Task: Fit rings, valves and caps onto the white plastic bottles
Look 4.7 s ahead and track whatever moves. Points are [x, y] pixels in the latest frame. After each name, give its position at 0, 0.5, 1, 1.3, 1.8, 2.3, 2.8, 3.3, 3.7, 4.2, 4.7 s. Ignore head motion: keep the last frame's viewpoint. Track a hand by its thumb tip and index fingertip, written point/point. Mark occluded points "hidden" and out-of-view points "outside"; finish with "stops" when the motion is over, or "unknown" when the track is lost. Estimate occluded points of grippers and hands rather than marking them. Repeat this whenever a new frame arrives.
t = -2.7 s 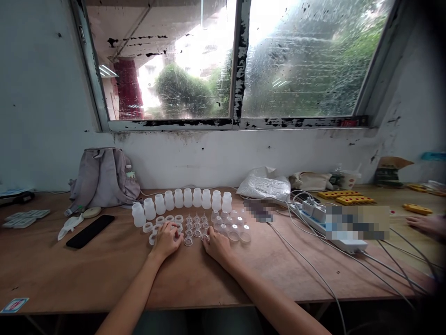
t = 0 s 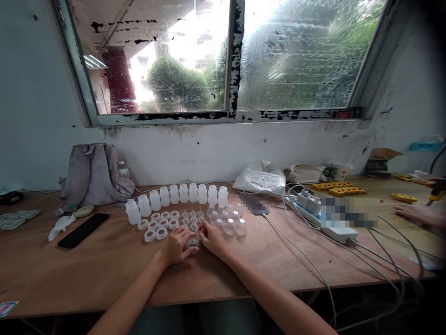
white plastic bottle: [133, 212] [133, 212] [133, 212] [133, 212] [133, 212] [133, 212] [133, 211] [145, 205] [194, 221] [187, 224] [186, 222]
white plastic screw ring: [193, 244] [199, 226] [205, 224] [206, 223] [206, 223] [206, 223] [207, 225] [204, 221] [207, 215] [201, 219] [200, 218]
clear silicone valve: [193, 243] [199, 224] [205, 222] [206, 222] [206, 222] [206, 222] [208, 223] [205, 219] stops
left hand: [197, 248]/[197, 238] [196, 218]/[197, 220] [200, 223]/[205, 221] [201, 227]/[207, 220] [202, 231]/[208, 220] [200, 228]/[209, 219] [137, 209]/[121, 203] [152, 209]/[143, 199] [195, 228]/[194, 213] [187, 229]/[189, 215] [186, 227]/[188, 214]
right hand: [203, 234]/[199, 232] [204, 230]/[201, 223] [207, 224]/[208, 223] [209, 224]/[210, 223] [212, 223]/[210, 223] [211, 225]/[205, 217] [208, 226]/[204, 221] [203, 221]/[201, 218] [210, 216]/[211, 210] [204, 222]/[203, 215] [207, 219]/[205, 214]

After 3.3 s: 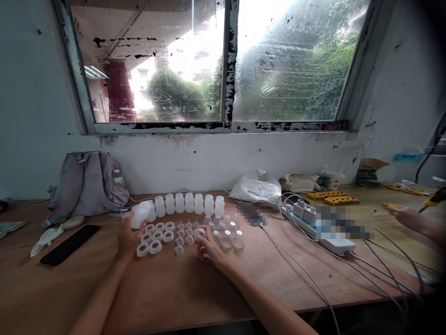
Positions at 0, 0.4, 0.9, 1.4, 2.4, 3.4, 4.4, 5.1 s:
white plastic bottle: [139, 217] [190, 234] [183, 237] [182, 235] [185, 238] [190, 240] [182, 246] [184, 247]
clear plastic cap: [216, 237] hidden hidden hidden hidden hidden [208, 229] [205, 236]
left hand: [146, 221]/[137, 210] [191, 241]/[190, 225] [183, 242]/[185, 227] [181, 240]/[184, 225] [185, 244]/[187, 227] [191, 247]/[190, 231] [185, 251]/[183, 239] [186, 254]/[185, 240]
right hand: [199, 234]/[198, 230] [206, 229]/[208, 221] [201, 235]/[199, 227] [203, 231]/[202, 226] [206, 227]/[206, 234] [200, 235]/[207, 238] [213, 224]/[215, 227] [208, 229]/[211, 235]

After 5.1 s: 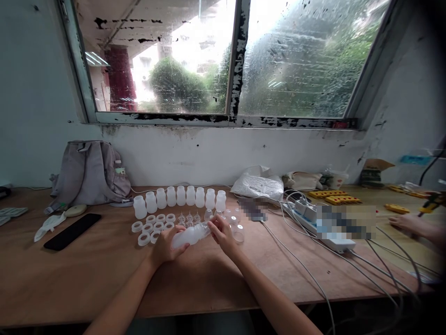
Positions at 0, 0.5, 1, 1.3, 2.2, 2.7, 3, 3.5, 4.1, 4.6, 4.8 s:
white plastic bottle: [185, 238] [190, 244] [191, 245] [191, 245] [191, 243] [173, 215] [138, 204] [128, 214] stops
white plastic screw ring: [199, 232] [203, 238] [203, 238] [203, 238] [202, 236] [174, 201] [129, 197] [125, 204] stops
clear plastic cap: [206, 228] [208, 235] [208, 235] [208, 235] [207, 233] [174, 195] [125, 195] [124, 199] stops
left hand: [187, 244]/[186, 232] [191, 252]/[194, 236] [194, 252]/[196, 238] [194, 251]/[196, 236] [192, 249]/[194, 234] [175, 220]/[172, 209] [142, 205]/[135, 204] [133, 216]/[128, 215] [142, 219]/[128, 210] [160, 239]/[157, 239] [165, 235]/[163, 235]
right hand: [209, 222]/[212, 228] [213, 229]/[211, 236] [213, 229]/[212, 237] [213, 229]/[210, 234] [212, 228]/[209, 227] [205, 227]/[207, 213] [203, 230]/[201, 222] [202, 231]/[198, 227] [201, 233]/[196, 233] [192, 243]/[188, 232] [191, 246]/[188, 235]

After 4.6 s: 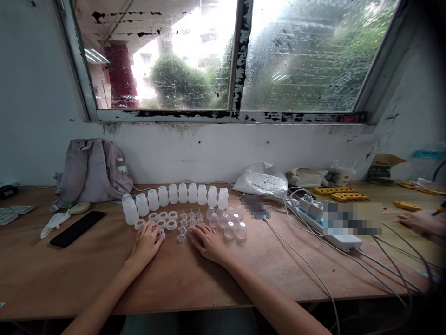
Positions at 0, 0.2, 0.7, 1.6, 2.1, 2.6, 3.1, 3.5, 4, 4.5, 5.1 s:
white plastic screw ring: [160, 234] [163, 230] [184, 218] [191, 233] [194, 240] [194, 242] [196, 239] [204, 225] stops
clear silicone valve: [192, 229] [191, 230] [192, 234] [194, 236] [194, 239] [194, 241] [196, 239] [204, 223] stops
left hand: [163, 236]/[160, 237] [167, 232]/[165, 232] [186, 221]/[184, 213] [192, 238]/[192, 227] [197, 248]/[198, 235] [197, 250]/[198, 236] [192, 235]/[195, 236] [199, 221]/[201, 219] [202, 231]/[202, 226] [201, 234]/[202, 230] [202, 234]/[202, 231]
right hand: [194, 241]/[190, 229] [193, 243]/[190, 232] [199, 244]/[191, 230] [196, 240]/[196, 239] [206, 235]/[199, 233] [206, 235]/[199, 233] [206, 238]/[197, 232] [206, 227]/[205, 225] [207, 228]/[206, 225] stops

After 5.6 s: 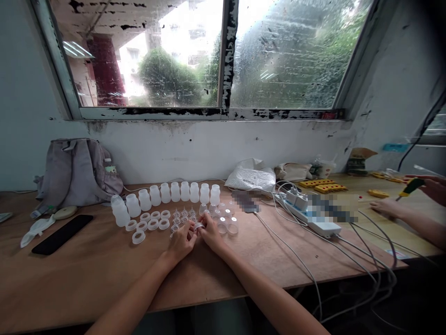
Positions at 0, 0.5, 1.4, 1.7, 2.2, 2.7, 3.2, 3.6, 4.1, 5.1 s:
white plastic bottle: [133, 206] [133, 206] [133, 206] [133, 206] [133, 206] [137, 204] [182, 219] [190, 226] [187, 224] [187, 223]
white plastic screw ring: [198, 225] [197, 225] [194, 227] [193, 226] [193, 223] [192, 223] [201, 216] [202, 216] [198, 217] [198, 217]
clear silicone valve: [198, 223] [197, 224] [196, 225] [196, 224] [197, 222] [196, 221] [206, 214] stops
left hand: [196, 232]/[197, 229] [193, 229]/[194, 225] [191, 224]/[193, 223] [190, 224]/[192, 222] [167, 208]/[164, 199] [142, 204]/[140, 202] [184, 219]/[185, 215] [195, 229]/[187, 211] [189, 228]/[187, 216] [188, 226]/[188, 214]
right hand: [202, 228]/[200, 224] [199, 226]/[198, 224] [199, 217]/[200, 222] [199, 218]/[200, 221] [200, 216]/[202, 220] [199, 217]/[201, 220] [209, 212]/[209, 212] stops

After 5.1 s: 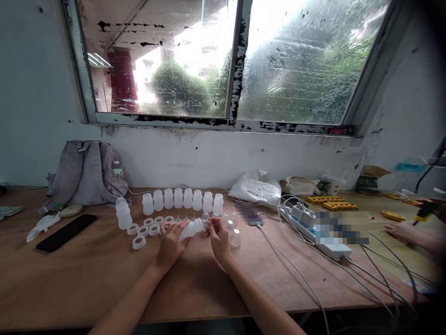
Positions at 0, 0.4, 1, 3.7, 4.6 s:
white plastic bottle: [189, 231] [190, 233] [189, 235] [192, 240] [193, 242]
white plastic screw ring: [200, 225] [201, 229] [199, 226] [204, 233] [203, 237]
left hand: [189, 235]/[190, 222] [189, 237]/[193, 225] [195, 240]/[192, 221] [199, 247]/[197, 230] [197, 249]/[197, 233]
right hand: [210, 221]/[209, 221] [209, 221]/[212, 232] [201, 225]/[198, 221] unknown

